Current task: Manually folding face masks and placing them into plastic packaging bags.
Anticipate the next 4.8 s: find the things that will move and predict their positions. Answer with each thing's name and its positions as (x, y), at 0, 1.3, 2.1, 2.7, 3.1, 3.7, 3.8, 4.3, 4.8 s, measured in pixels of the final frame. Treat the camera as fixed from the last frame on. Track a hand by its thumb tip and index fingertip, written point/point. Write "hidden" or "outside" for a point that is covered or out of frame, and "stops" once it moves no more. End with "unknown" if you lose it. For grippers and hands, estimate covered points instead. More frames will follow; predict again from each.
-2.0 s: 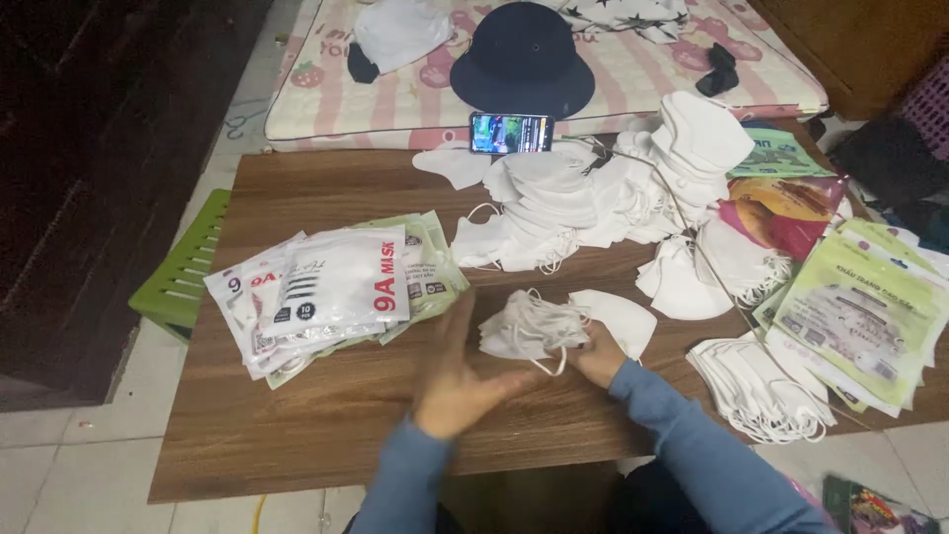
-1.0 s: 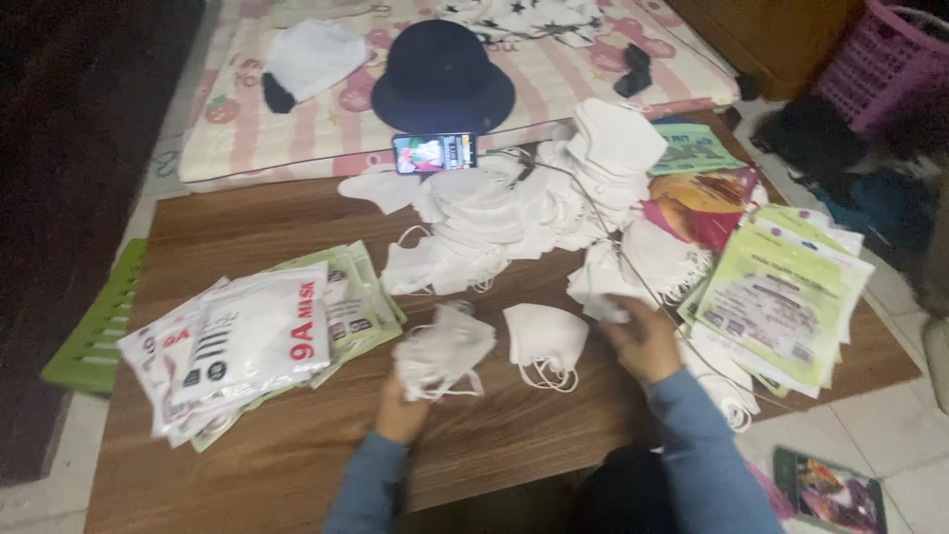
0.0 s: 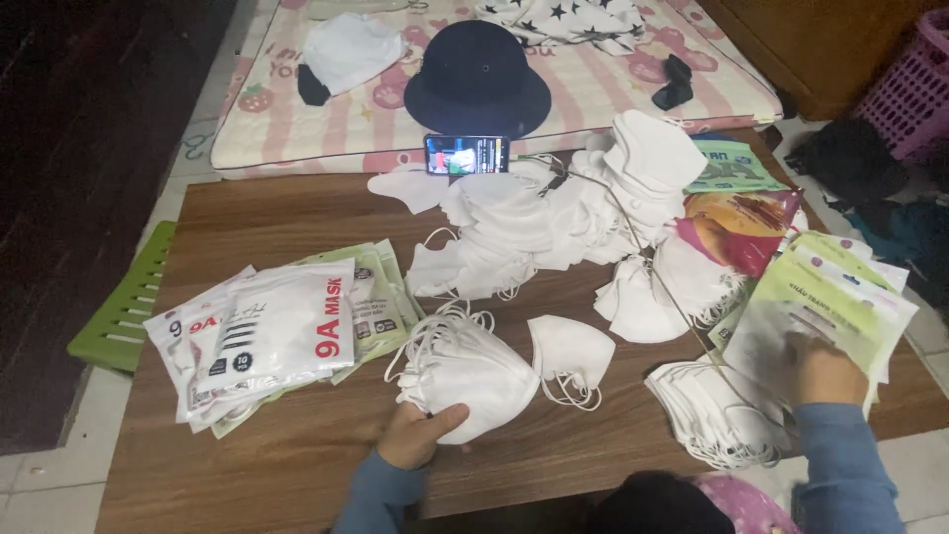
thick bundle of white face masks: (467, 377) (595, 321) (513, 386) (516, 396) (522, 394) (495, 386) (513, 414) (493, 453) (269, 314)
green plastic mask packaging bag: (819, 326) (481, 362) (447, 399) (446, 394) (453, 393) (510, 402) (528, 405) (501, 447) (268, 314)
small stack of folded white masks: (571, 352) (571, 352) (571, 352) (571, 352) (571, 352) (571, 352) (571, 352) (571, 352) (548, 348)
left hand: (460, 414)/(464, 384) (498, 422)/(478, 370) (506, 402)/(487, 394) (474, 387)/(474, 392) (500, 397)/(494, 400) (552, 436)/(539, 389) (489, 398)/(460, 369) (465, 461)/(468, 440) (283, 344)/(284, 320)
right hand: (794, 354)/(791, 340) (598, 317)/(613, 304) (524, 377)/(525, 362) (514, 387)/(520, 364) (509, 389)/(507, 375) (525, 408)/(512, 388) (524, 408)/(511, 388) (519, 406)/(502, 384) (562, 349)/(557, 333)

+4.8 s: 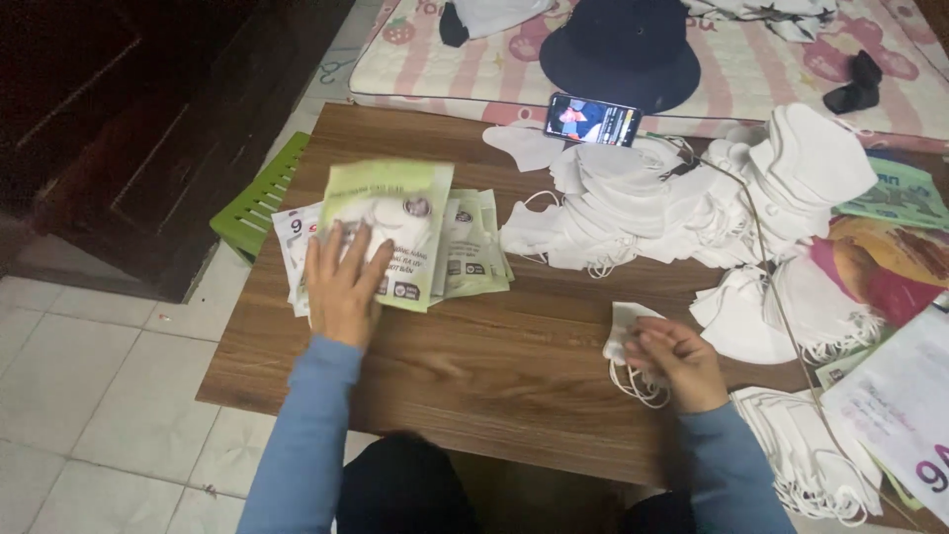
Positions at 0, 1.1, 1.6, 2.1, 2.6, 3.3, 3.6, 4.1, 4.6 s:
small stack of folded white masks: (635, 334) (646, 336) (618, 337) (619, 348) (626, 357) (618, 359) (592, 375) (588, 375) (580, 384)
fanned pile of white face masks: (741, 319) (741, 319) (741, 319) (741, 319) (755, 295) (712, 305) (693, 321) (704, 308) (704, 308)
folded white face mask: hidden hidden hidden hidden hidden (707, 305) (690, 315) stops
left hand: (385, 265)/(390, 243) (541, 350)/(542, 298) (564, 350)/(571, 334) (564, 351)/(569, 337) (564, 352)/(568, 338) (563, 352)/(569, 337) (563, 356)/(566, 340) (560, 359)/(562, 342) (557, 350)/(559, 338)
right hand: (648, 340)/(645, 323) (671, 340)/(684, 317) (620, 344)/(633, 320) (621, 350)/(636, 325) (724, 317)/(744, 299) (731, 319)/(743, 306) (708, 303)/(725, 289) (603, 357)/(608, 330) (585, 376)/(579, 355)

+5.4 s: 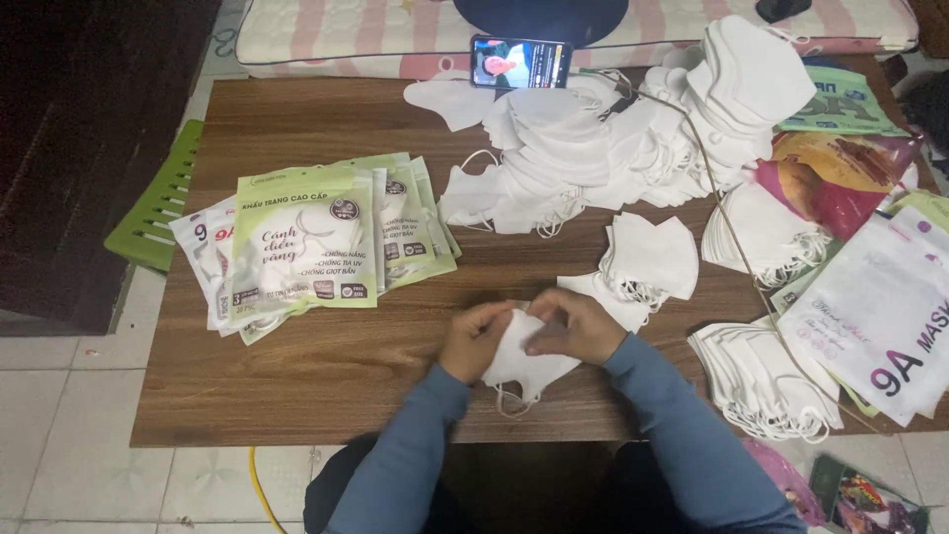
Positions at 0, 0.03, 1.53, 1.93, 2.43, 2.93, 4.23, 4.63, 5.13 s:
small stack of folded white masks: (526, 356) (527, 350) (532, 352) (530, 348) (491, 311) stops
folded white face mask: (608, 300) (608, 300) (608, 300) (608, 300) (608, 300) (608, 300) (573, 307) (572, 299) (573, 321)
left hand: (505, 314)/(511, 305) (499, 312)/(507, 302) (503, 321)/(512, 314) (505, 323)/(512, 313) (471, 302)/(473, 292) (484, 309)/(490, 299) (476, 303)/(478, 292) stops
right hand: (531, 344)/(533, 314) (530, 341)/(531, 310) (531, 339)/(532, 332) (527, 337)/(530, 326) (544, 311)/(552, 286) (543, 342)/(539, 332) (581, 338)/(574, 296) (581, 312)/(587, 296) (581, 300)/(577, 289)

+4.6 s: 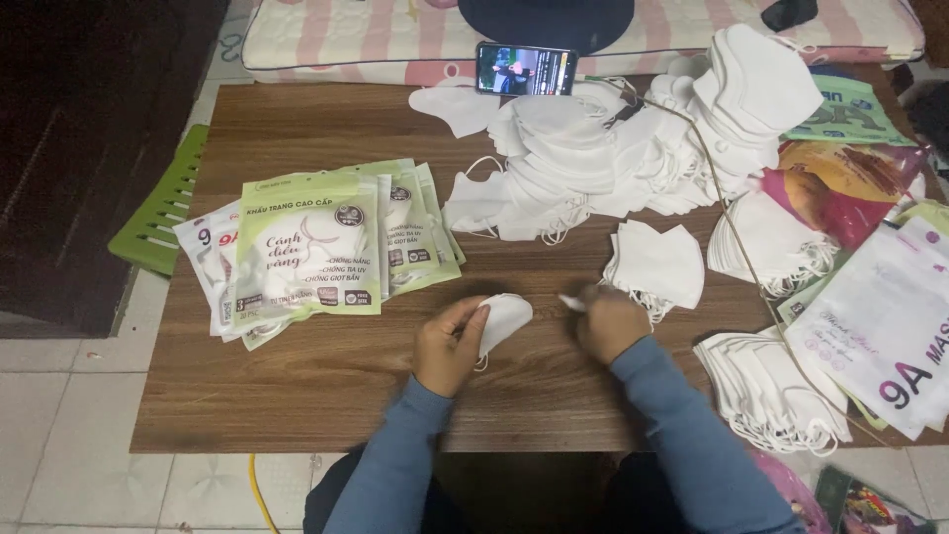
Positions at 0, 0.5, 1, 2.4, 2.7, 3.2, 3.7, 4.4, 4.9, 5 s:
small stack of folded white masks: (503, 317) (500, 315) (536, 360) (524, 343) (526, 345) (526, 344) (526, 343) (514, 332) (526, 343) (526, 344)
fanned pile of white face masks: (654, 266) (654, 266) (654, 266) (636, 281) (635, 288) (635, 290) (634, 290) (645, 284) stops
folded white face mask: (578, 304) (581, 325) (553, 362) hidden hidden hidden hidden hidden hidden hidden
left hand: (486, 310)/(488, 301) (482, 308)/(483, 298) (507, 324)/(512, 318) (499, 319)/(501, 308) (501, 319)/(503, 310) (500, 322)/(503, 311) (499, 317)/(503, 309) (487, 305)/(487, 298) (496, 308)/(495, 299) (498, 310)/(496, 299)
right hand: (586, 317)/(592, 301) (586, 305)/(582, 294) (544, 341)/(543, 335) (632, 286)/(657, 257) (630, 295)/(652, 265) (625, 297)/(645, 270) (637, 301)/(642, 281) (617, 291)/(615, 276) (549, 322)/(549, 322) (546, 322)/(547, 323)

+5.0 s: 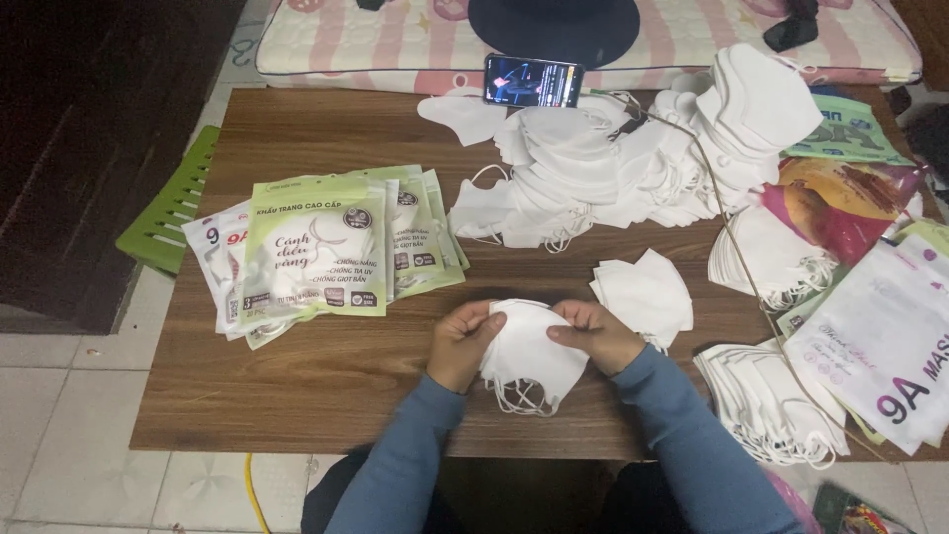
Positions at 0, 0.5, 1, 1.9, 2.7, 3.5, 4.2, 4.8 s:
fanned pile of white face masks: (645, 295) (645, 295) (636, 298) (631, 300) (631, 304) (645, 290) (645, 290) (628, 304)
left hand: (500, 316)/(498, 305) (503, 322)/(503, 307) (513, 328)/(502, 283) (514, 336)/(527, 325) (525, 338)/(527, 326) (515, 329)/(521, 325) (531, 335)/(533, 332) (519, 328)/(523, 332)
right hand: (548, 329)/(549, 329) (535, 354)/(539, 323) (616, 288)/(620, 270) (631, 304)/(644, 285) (635, 306)/(637, 286) (603, 325)/(619, 297) (566, 338)/(566, 334) (635, 294)/(644, 268)

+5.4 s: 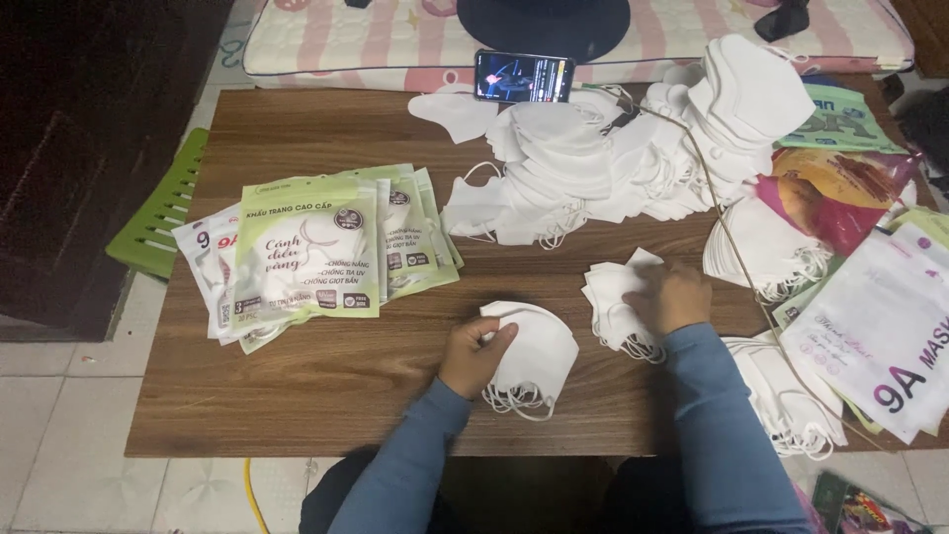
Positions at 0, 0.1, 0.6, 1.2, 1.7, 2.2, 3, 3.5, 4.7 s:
fanned pile of white face masks: (623, 301) (623, 301) (621, 298) (632, 287) (632, 287) (612, 297) (633, 285) (633, 285) (610, 298)
left hand: (511, 326)/(514, 334) (510, 327)/(513, 334) (505, 320)/(511, 326) (501, 316)/(511, 321) (503, 319)/(509, 323) (504, 321)/(512, 323) (500, 319)/(507, 321) (495, 315)/(511, 326) (506, 324)/(511, 329)
right hand: (632, 296)/(640, 275) (634, 298)/(640, 281) (630, 290)/(636, 275) (560, 328)/(560, 321) (575, 309)/(577, 295) (622, 299)/(629, 280) (577, 321)/(583, 304) (556, 334)/(556, 321) (622, 295)/(631, 281)

